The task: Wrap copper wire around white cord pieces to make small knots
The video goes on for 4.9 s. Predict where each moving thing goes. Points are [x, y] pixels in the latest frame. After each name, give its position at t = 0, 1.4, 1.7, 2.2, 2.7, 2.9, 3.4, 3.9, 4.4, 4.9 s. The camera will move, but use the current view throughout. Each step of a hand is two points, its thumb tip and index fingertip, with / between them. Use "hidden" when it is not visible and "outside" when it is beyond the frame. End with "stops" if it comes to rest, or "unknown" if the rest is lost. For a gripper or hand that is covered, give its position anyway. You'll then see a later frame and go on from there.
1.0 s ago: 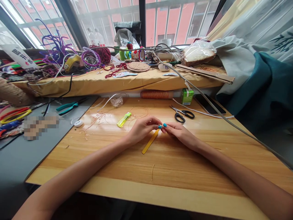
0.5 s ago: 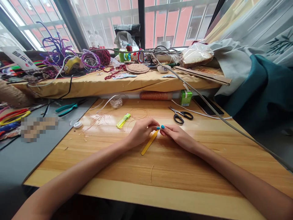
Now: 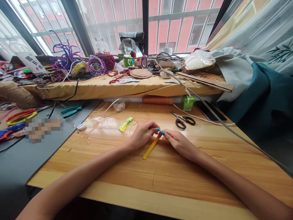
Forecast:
white cord pieces: [161, 131] [161, 131] [160, 129] [160, 130] [160, 130] [159, 130] [157, 134] [156, 137] [158, 135] [159, 133]
thin copper wire: [140, 122] [140, 122] [140, 122] [145, 134] [146, 133] [149, 127] [154, 131] [153, 134] [158, 127] [159, 127]
left hand: [158, 129]/[159, 132] [158, 129]/[159, 133] [153, 121]/[154, 125] [144, 124]/[146, 126] [145, 127]/[146, 127] [145, 122]/[146, 124] [157, 126]/[163, 120] [156, 125]/[159, 123] [152, 124]/[159, 119] [153, 131]/[159, 132]
right hand: [162, 133]/[160, 139] [165, 135]/[161, 139] [166, 133]/[163, 138] [165, 134]/[161, 138] [165, 134]/[157, 132] [165, 135]/[157, 133] [162, 137]/[156, 137] [156, 146]/[153, 137] [161, 137]/[162, 144] [162, 133]/[161, 141]

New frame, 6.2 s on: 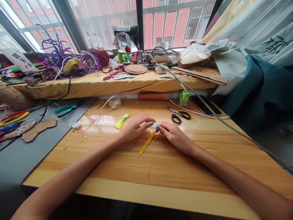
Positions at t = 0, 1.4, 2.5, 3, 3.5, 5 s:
thin copper wire: [154, 130] [159, 130] [157, 133] [157, 138] [155, 137] [157, 135]
left hand: [152, 124]/[156, 123] [156, 134]/[157, 131] [155, 131]/[154, 130] [153, 129]/[154, 129] [151, 126]/[154, 128] [149, 128]/[154, 131]
right hand: [158, 127]/[157, 134] [160, 124]/[160, 131] [160, 127]/[157, 128] [158, 130]/[159, 135] [157, 133]/[156, 138] [157, 131]/[155, 135]

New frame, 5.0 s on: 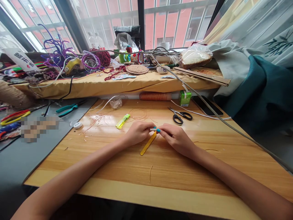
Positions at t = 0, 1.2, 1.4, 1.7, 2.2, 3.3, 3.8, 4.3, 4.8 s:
white cord pieces: [154, 130] [157, 127] [157, 128] [156, 128] [158, 122] [160, 119] [164, 128] [166, 131] [159, 130]
thin copper wire: [158, 136] [159, 133] [159, 134] [158, 134] [161, 131] [158, 128] [160, 134] [164, 125] [160, 129]
left hand: [150, 128]/[155, 131] [155, 123]/[155, 124] [160, 130]/[160, 126] [159, 130]/[158, 130] [155, 124]/[154, 124] [153, 122]/[151, 122] [158, 128]/[156, 128] [158, 132]/[157, 132] [157, 131]/[157, 132]
right hand: [159, 131]/[156, 135] [162, 127]/[157, 129] [162, 128]/[158, 131] [160, 127]/[158, 133] [163, 121]/[163, 118] [176, 109]/[160, 118] [162, 126]/[160, 128] [168, 117]/[166, 121] [163, 127]/[161, 134]

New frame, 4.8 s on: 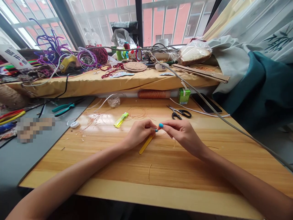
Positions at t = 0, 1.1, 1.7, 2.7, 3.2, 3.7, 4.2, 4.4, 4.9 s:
white cord pieces: [158, 128] [161, 121] [163, 123] [155, 126] [160, 123] [162, 125] [162, 125] [162, 125] [169, 141]
thin copper wire: [159, 127] [156, 126] [154, 129] [158, 128] [155, 128] [154, 128] [152, 130] [154, 127] [162, 131]
yellow tweezers: [147, 143] [147, 143] [147, 143] [140, 144] [142, 123] stops
left hand: [156, 130]/[156, 130] [155, 122]/[153, 123] [155, 124]/[154, 124] [152, 128]/[156, 129] [154, 123]/[155, 124] [152, 123]/[154, 127] [151, 124]/[152, 129] [151, 124]/[152, 129] [154, 137]/[157, 140]
right hand: [162, 126]/[160, 132] [159, 130]/[156, 134] [157, 136]/[156, 138] [163, 129]/[159, 131] [159, 133]/[155, 134] [158, 134]/[155, 135] [160, 138]/[153, 137] [162, 133]/[154, 132] [169, 123]/[163, 124]

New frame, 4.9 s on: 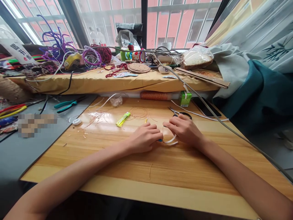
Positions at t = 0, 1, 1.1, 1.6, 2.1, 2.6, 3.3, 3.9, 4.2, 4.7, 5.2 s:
white cord pieces: [170, 142] [173, 149] [171, 145] [160, 124] [165, 129] [171, 145] [162, 123] [165, 127] [158, 125] stops
thin copper wire: [163, 132] [163, 135] [163, 134] [158, 133] [159, 130] [163, 135] [158, 129] [158, 132] [154, 134] [156, 132] [157, 131]
left hand: [156, 138]/[158, 141] [158, 143]/[160, 147] [157, 143]/[158, 145] [150, 125]/[153, 129] [156, 127]/[157, 132] [156, 138]/[160, 143] [155, 124]/[156, 128] [158, 125]/[157, 130] [156, 124]/[156, 129] [158, 125]/[158, 128] [158, 125]/[159, 128]
right hand: [170, 124]/[165, 125] [169, 126]/[163, 128] [171, 125]/[165, 127] [162, 141]/[161, 141] [162, 134]/[161, 134] [168, 130]/[165, 131] [162, 135]/[163, 136] [160, 137]/[162, 139] [162, 129]/[159, 126] [162, 127]/[157, 128] [167, 119]/[164, 120]

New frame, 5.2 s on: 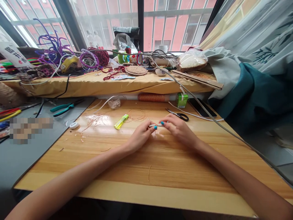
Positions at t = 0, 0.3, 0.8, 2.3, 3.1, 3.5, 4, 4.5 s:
right hand: [165, 121]/[162, 122] [186, 109]/[188, 103] [185, 112]/[192, 105] [161, 128]/[160, 134] [160, 127]/[155, 128] [161, 125]/[159, 127] [161, 124]/[161, 128] [160, 125]/[159, 126]

